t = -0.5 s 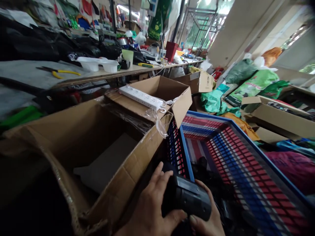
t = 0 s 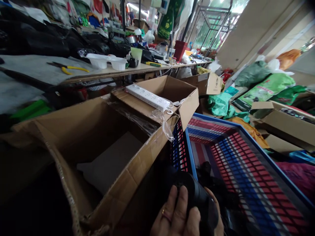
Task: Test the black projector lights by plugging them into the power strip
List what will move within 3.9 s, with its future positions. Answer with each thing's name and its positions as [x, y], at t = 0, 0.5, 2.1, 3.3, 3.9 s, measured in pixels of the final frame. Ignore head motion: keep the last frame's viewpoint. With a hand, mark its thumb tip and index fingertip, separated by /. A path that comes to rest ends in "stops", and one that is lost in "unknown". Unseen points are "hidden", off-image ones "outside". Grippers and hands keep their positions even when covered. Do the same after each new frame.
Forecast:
black projector light: [189, 201] [185, 195] [137, 145] [119, 114] [125, 114]

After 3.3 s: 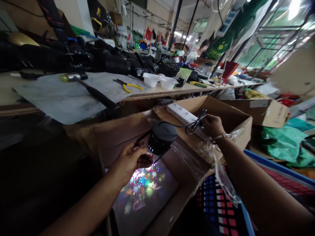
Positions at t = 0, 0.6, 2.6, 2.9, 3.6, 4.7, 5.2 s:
black projector light: [161, 138] [167, 139] outside outside outside hidden hidden
left hand: [150, 148]/[146, 145] [151, 150]/[149, 146] outside unknown

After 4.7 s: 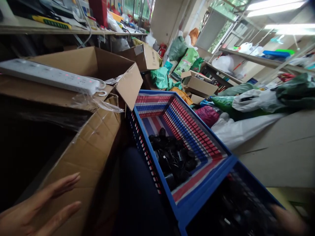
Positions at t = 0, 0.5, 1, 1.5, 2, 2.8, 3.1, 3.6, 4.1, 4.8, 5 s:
black projector light: hidden [175, 162] [179, 164] [152, 186] [142, 176] [132, 168] [133, 166] [128, 171] [122, 169] outside [3, 120]

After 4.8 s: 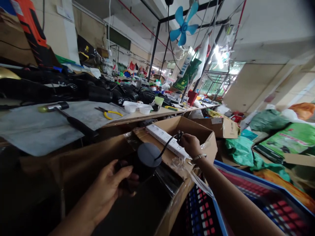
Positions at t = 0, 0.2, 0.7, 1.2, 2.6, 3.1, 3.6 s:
black projector light: [145, 163] [145, 164] [146, 162] [147, 158] [147, 162] [149, 166] [164, 190]
left hand: [133, 168]/[128, 164] [133, 166]/[129, 163] [135, 168]/[135, 163] [134, 167]/[132, 162] [134, 170]/[132, 164] [136, 169]/[134, 164] [155, 202]/[154, 191]
right hand: [180, 136]/[178, 139] [176, 134]/[174, 137] [174, 136]/[172, 138] [174, 137]/[173, 136] [173, 138]/[173, 139] [177, 135]/[176, 136] unknown

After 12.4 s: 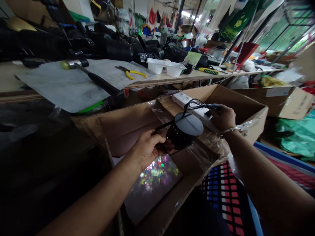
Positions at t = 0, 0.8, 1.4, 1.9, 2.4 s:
black projector light: [184, 132] [187, 132] [188, 133] [186, 143] [201, 168]
left hand: [166, 141]/[164, 135] [165, 141]/[163, 136] [165, 142]/[164, 136] [172, 147]/[169, 139] [180, 181]/[193, 167]

